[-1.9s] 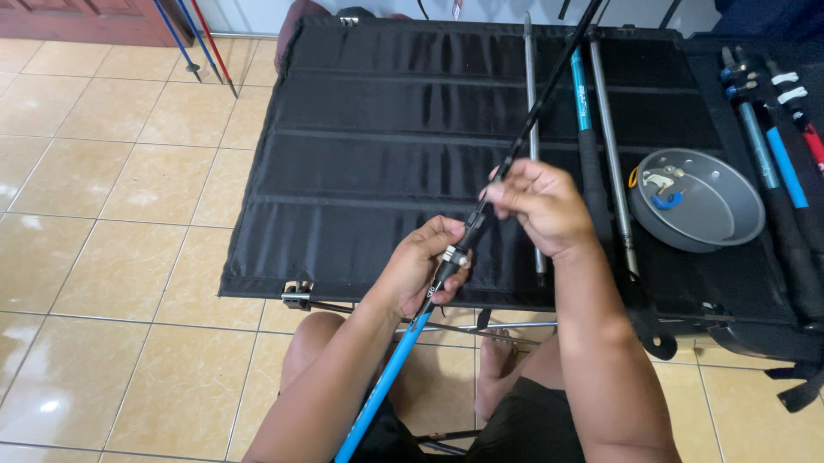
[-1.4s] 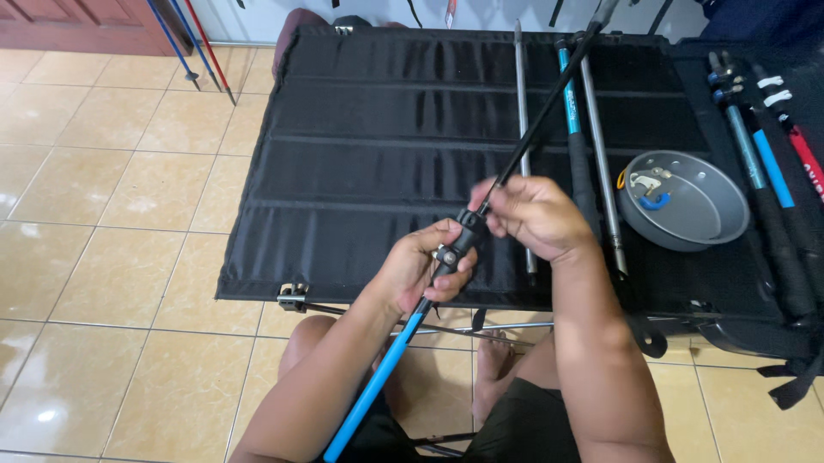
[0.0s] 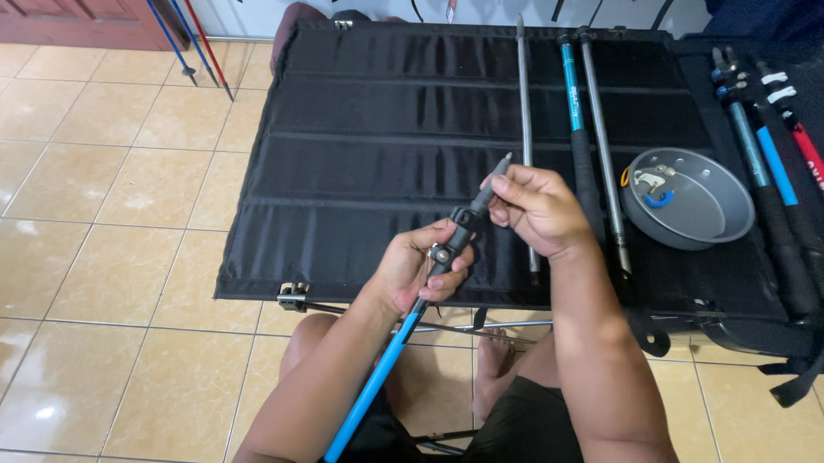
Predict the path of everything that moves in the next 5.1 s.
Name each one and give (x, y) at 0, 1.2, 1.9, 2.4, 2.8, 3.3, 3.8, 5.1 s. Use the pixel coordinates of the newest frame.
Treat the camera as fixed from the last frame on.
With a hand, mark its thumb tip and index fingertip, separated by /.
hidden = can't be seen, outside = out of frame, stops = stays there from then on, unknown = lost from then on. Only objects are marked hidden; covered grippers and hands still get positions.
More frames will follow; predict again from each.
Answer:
blue and black trekking pole: (426, 292) (430, 259) (428, 257) (430, 256) (430, 256) (430, 257) (430, 257) (433, 274)
white plastic clamp lever: (650, 179) (650, 179) (650, 179) (650, 179) (658, 173) (664, 172) (650, 181) (467, 176)
blue plastic clamp lever: (658, 201) hidden (685, 188) (693, 195) (691, 199) stops
left hand: (452, 228)/(459, 229) (448, 195)/(467, 204) (448, 195)/(466, 204) (447, 196)/(468, 204) (449, 196)/(467, 203) (449, 196)/(466, 204) (449, 194)/(467, 204) (463, 206)/(462, 216)
right hand: (497, 179)/(490, 187) (666, 196)/(670, 188) (675, 195)/(673, 185) (692, 178)/(681, 165) (670, 183)/(661, 170) (679, 179)/(672, 157) (648, 191)/(640, 179) (470, 182)/(464, 156)

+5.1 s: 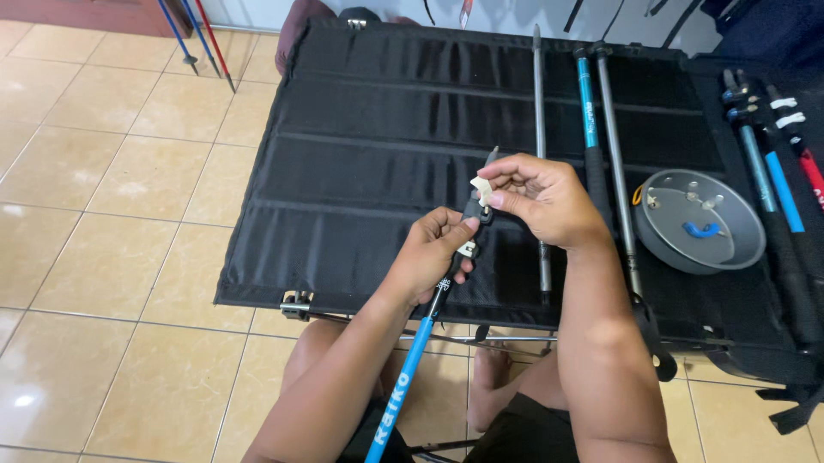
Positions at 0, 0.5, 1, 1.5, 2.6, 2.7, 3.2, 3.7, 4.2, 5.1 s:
blue and black trekking pole: (442, 288) (440, 290) (437, 291) (436, 284) (441, 284) (438, 286) (423, 285) stops
white plastic clamp lever: (482, 189) (473, 205) (470, 207) (473, 206) (476, 204) (472, 203) (452, 201) stops
small metal thumb nut: hidden hidden hidden hidden (687, 185) (677, 186) (505, 203) (474, 210) stops
left hand: (476, 220)/(473, 229) (474, 220)/(474, 230) (458, 194)/(469, 227) (462, 202)/(464, 208) (460, 196)/(462, 217) (457, 195)/(459, 216) (439, 194)/(450, 210) stops
right hand: (485, 197)/(481, 169) (479, 208)/(467, 192) (478, 205)/(460, 196) (526, 203)/(521, 181) (692, 186)/(693, 176) (681, 193)/(678, 173) (505, 211)/(513, 193) (475, 218)/(483, 208) (473, 217)/(478, 207) (477, 206)/(468, 212)

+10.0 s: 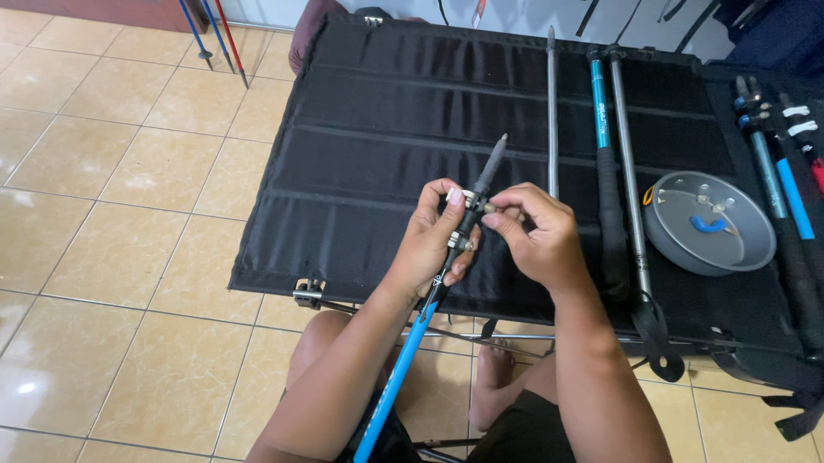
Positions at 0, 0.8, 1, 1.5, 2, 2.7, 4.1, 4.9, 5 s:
right hand: (485, 210)/(489, 204) (501, 199)/(488, 222) (503, 194)/(487, 218) (505, 197)/(489, 222) (509, 192)/(491, 214) (487, 215)/(495, 208) (493, 204)/(486, 225) (486, 212)/(487, 213) (493, 205)/(486, 219)

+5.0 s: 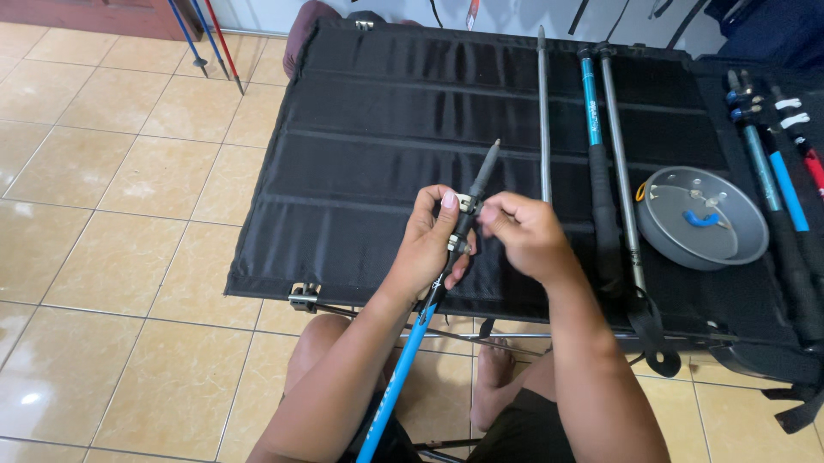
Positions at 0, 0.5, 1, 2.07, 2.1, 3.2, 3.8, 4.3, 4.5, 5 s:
blue and black trekking pole: (435, 286) (434, 285) (433, 286) (437, 286) (437, 286) (446, 294) (438, 288) (451, 296) stops
white plastic clamp lever: (463, 202) (458, 202) (464, 206) (456, 199) (455, 199) (472, 208) (459, 198) (476, 211) (484, 215) (485, 217)
small metal thumb nut: (482, 211) (481, 210) (481, 214) (481, 212) (481, 212) (496, 217) (483, 209) (502, 223) (506, 227) (506, 228)
left hand: (449, 192)/(457, 196) (438, 186)/(479, 240) (455, 195)/(478, 243) (454, 201)/(463, 205) (454, 201)/(463, 205) (453, 197)/(494, 251) (433, 188)/(483, 245) (451, 197)/(501, 259) (461, 201)/(504, 262) (466, 205)/(503, 264)
right hand: (484, 204)/(478, 219) (479, 208)/(479, 217) (478, 208)/(474, 217) (477, 214)/(480, 215) (477, 211)/(478, 216) (497, 209)/(452, 188) (477, 210)/(481, 212) (506, 201)/(465, 194) (514, 208)/(472, 202) (513, 208)/(476, 206)

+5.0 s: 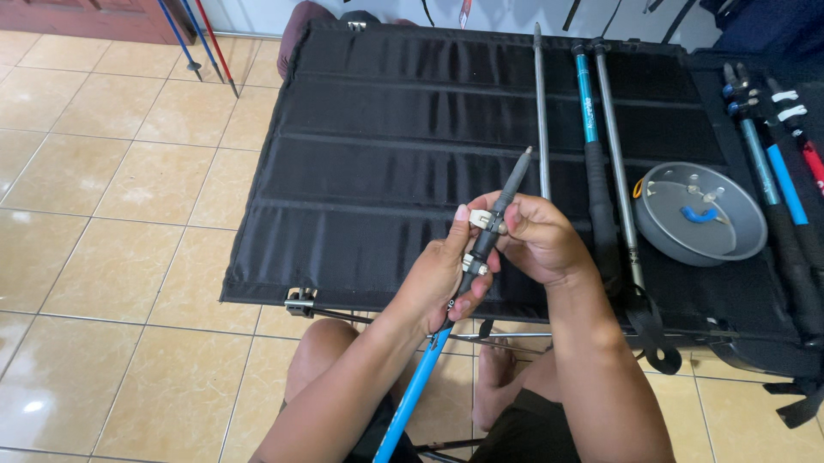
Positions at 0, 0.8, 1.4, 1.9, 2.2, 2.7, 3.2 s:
blue and black trekking pole: (451, 304) (432, 290) (448, 303) (437, 297) (431, 293) (442, 302) (434, 296)
white plastic clamp lever: (480, 219) (450, 199) (477, 216) (458, 206) (450, 203) (470, 215) (463, 211)
small metal thumb nut: (502, 229) (477, 209) (501, 226) (483, 217) (474, 211) (493, 225) (480, 217)
left hand: (461, 207)/(499, 266) (421, 189)/(475, 247) (457, 202)/(497, 263) (432, 194)/(482, 254) (426, 192)/(475, 250) (451, 204)/(490, 264) (447, 202)/(477, 252)
right hand: (508, 209)/(472, 207) (476, 207)/(474, 210) (503, 207)/(463, 205) (478, 213)/(480, 226) (478, 209)/(483, 200) (493, 207)/(457, 204) (483, 204)/(473, 198)

